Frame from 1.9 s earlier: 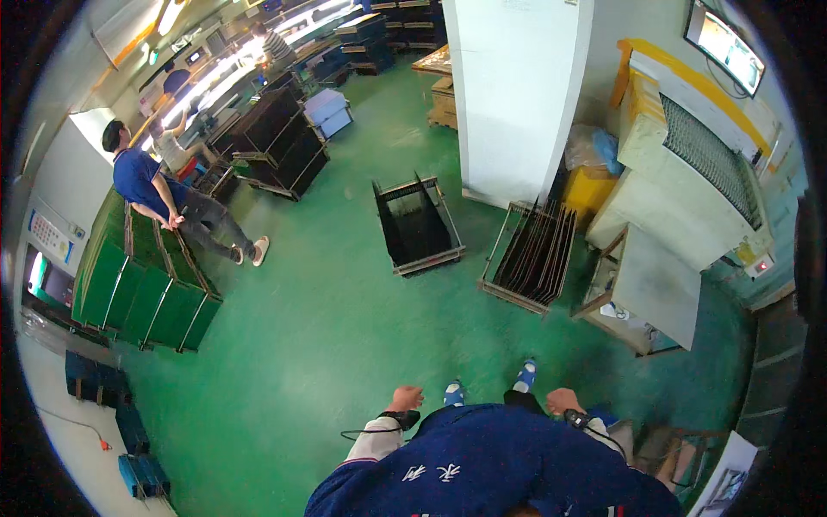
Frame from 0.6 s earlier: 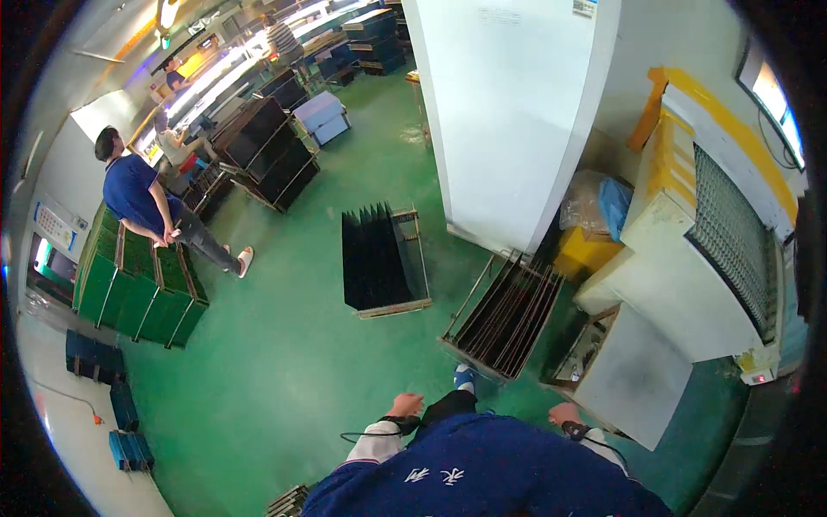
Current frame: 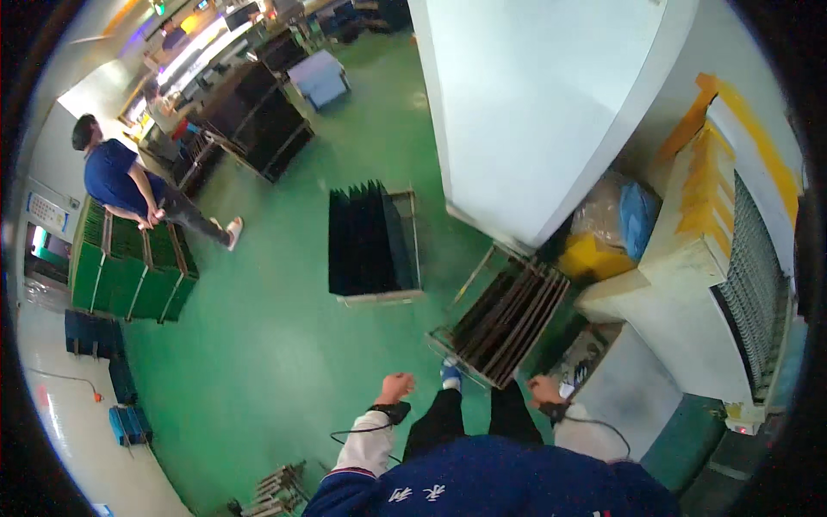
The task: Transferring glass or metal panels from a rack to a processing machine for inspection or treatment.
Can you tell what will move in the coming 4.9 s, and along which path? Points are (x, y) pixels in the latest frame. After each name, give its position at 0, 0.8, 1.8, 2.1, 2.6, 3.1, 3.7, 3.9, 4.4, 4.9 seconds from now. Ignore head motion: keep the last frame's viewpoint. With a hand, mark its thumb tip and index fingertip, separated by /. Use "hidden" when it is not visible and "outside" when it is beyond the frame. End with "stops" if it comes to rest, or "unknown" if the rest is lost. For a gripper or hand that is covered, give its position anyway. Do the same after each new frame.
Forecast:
metal rack of black panels: (500, 318) (500, 318) (497, 318) (497, 323) (502, 324) (508, 330) (522, 346) (521, 345) (545, 345) (566, 380)
black copper-edged panel: hidden hidden (478, 289) (475, 293) (479, 295) (488, 299) (514, 307) (520, 305) (560, 311) (598, 348)
black copper-edged panel: hidden hidden (484, 294) (483, 299) (487, 302) (495, 307) (522, 322) (526, 321) hidden hidden
left hand: (410, 374)/(412, 378) (445, 373)/(447, 378) (442, 364)/(450, 364) (451, 376)/(449, 373) (457, 382)/(449, 369) (450, 358)/(450, 361) (450, 352)/(446, 353) (452, 352)/(445, 354) (472, 329)/(460, 330) (497, 326)/(485, 326)
right hand: (528, 389)/(528, 384) (560, 283)/(559, 280) (533, 248)/(534, 256) (544, 262)/(539, 258) (564, 267)/(549, 262) (589, 284)/(580, 277) (602, 340)/(596, 328) (603, 344)/(596, 335) (628, 364)/(619, 361) (623, 411)/(612, 410)

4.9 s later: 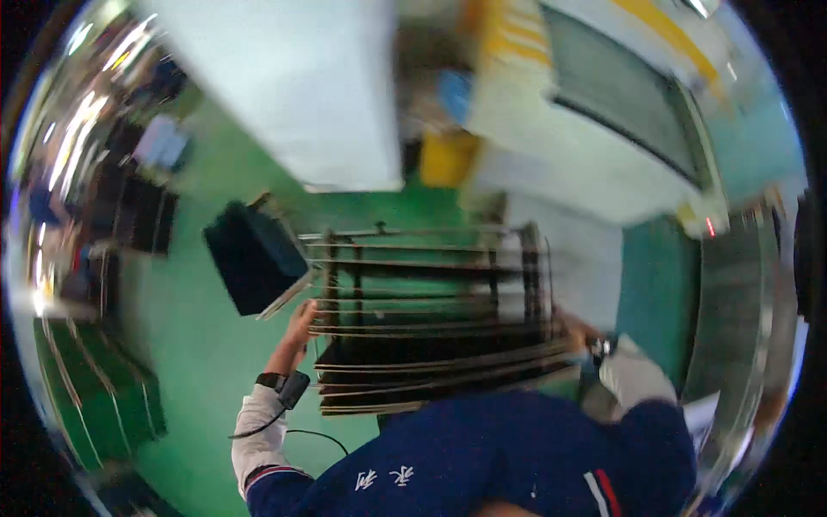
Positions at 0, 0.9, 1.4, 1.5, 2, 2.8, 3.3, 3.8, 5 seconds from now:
metal rack of black panels: (439, 321) (515, 292) (525, 251) stops
black copper-edged panel: (433, 269) (543, 225) (549, 198) stops
black copper-edged panel: hidden (532, 245) (547, 205) stops
left hand: (312, 302)/(315, 304) (422, 240)/(422, 245) (432, 231)/(426, 237) (425, 245)/(424, 248) (410, 336)/(412, 338) (406, 375)/(411, 376) (406, 396)/(411, 398) (430, 395)/(428, 386) (438, 393)/(436, 384)
right hand: (563, 313)/(551, 315) (609, 305)/(592, 312) (645, 258)/(632, 262) (655, 252)/(650, 249) (576, 189)/(577, 183) (568, 189)/(573, 183) (562, 179)/(568, 175) (561, 182)/(564, 177) (563, 189)/(566, 179)

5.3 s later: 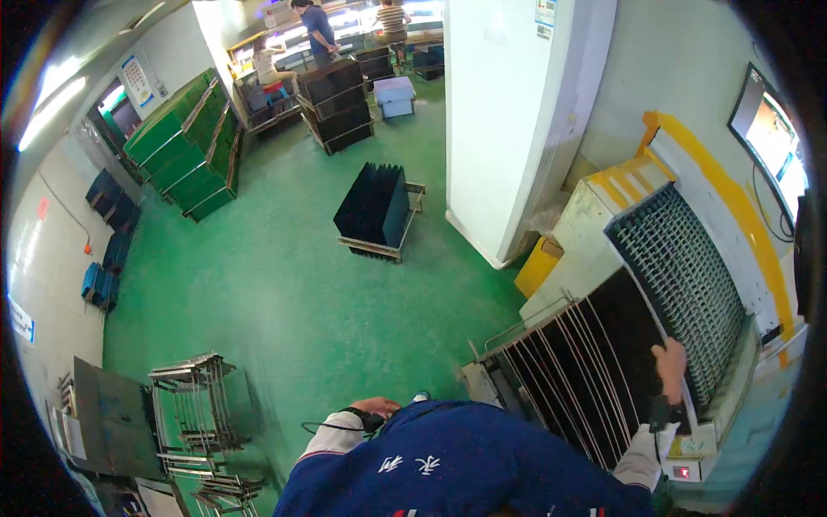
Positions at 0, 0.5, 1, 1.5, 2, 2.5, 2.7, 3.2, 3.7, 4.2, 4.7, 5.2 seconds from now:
black copper-edged panel: (633, 339) (723, 281) (701, 292) (708, 267) stops
right hand: (656, 350)/(666, 346) (743, 356)/(754, 349) (703, 340)/(701, 344) (697, 312)/(688, 313) (678, 302)/(687, 295) (684, 296)/(693, 290) (676, 295)/(683, 288) (614, 361)/(620, 354) (606, 371)/(611, 369) (610, 374)/(616, 368) stops

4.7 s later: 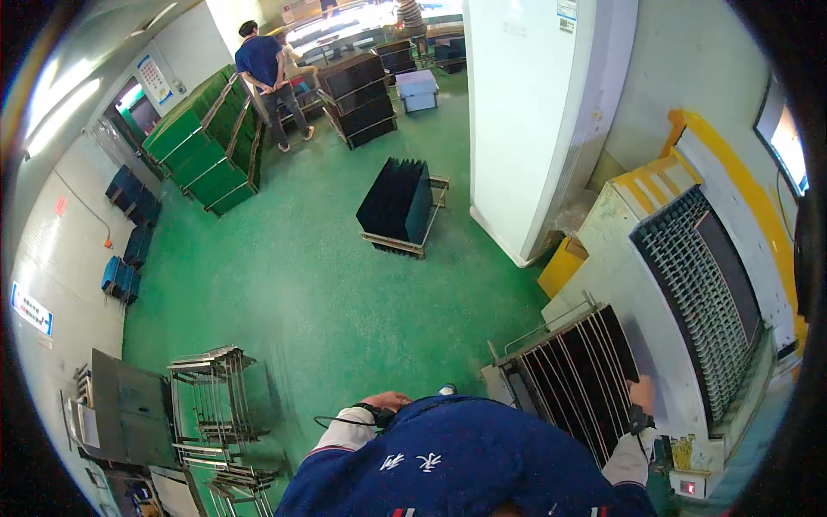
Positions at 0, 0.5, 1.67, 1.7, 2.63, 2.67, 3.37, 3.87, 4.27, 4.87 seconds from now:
black copper-edged panel: (623, 352) (623, 352) (623, 352) (623, 352) (619, 352) (619, 352) (638, 356) (732, 311) (716, 322) (729, 304)
left hand: (410, 405)/(412, 404) (410, 406)/(410, 404) (411, 410)/(412, 407) (411, 410)/(413, 407) (411, 414)/(414, 410) (411, 414)/(414, 410) (418, 410)/(421, 408) (425, 401)/(428, 400) (428, 402)/(426, 399) (415, 401)/(416, 398)
right hand: (630, 384)/(640, 381) (629, 385)/(637, 381) (629, 381)/(637, 379) (630, 381)/(637, 378) (627, 384)/(638, 382) (627, 384)/(638, 382) (657, 381)/(670, 377) (733, 396)/(745, 387) (715, 377)/(714, 375) (724, 338)/(714, 335)

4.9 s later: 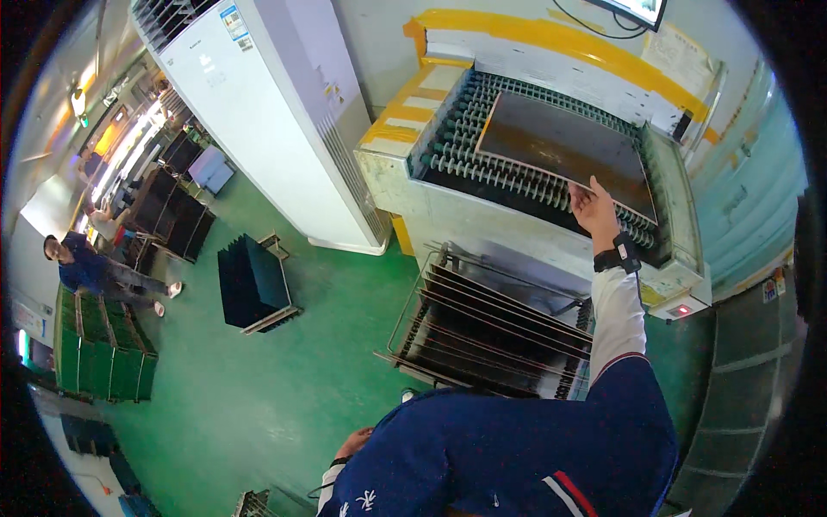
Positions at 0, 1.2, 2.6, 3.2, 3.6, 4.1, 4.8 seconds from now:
black copper-edged panel: (569, 149) (539, 129) stops
right hand: (592, 179)/(580, 184) (524, 253)/(520, 257) (527, 292)/(535, 290) stops

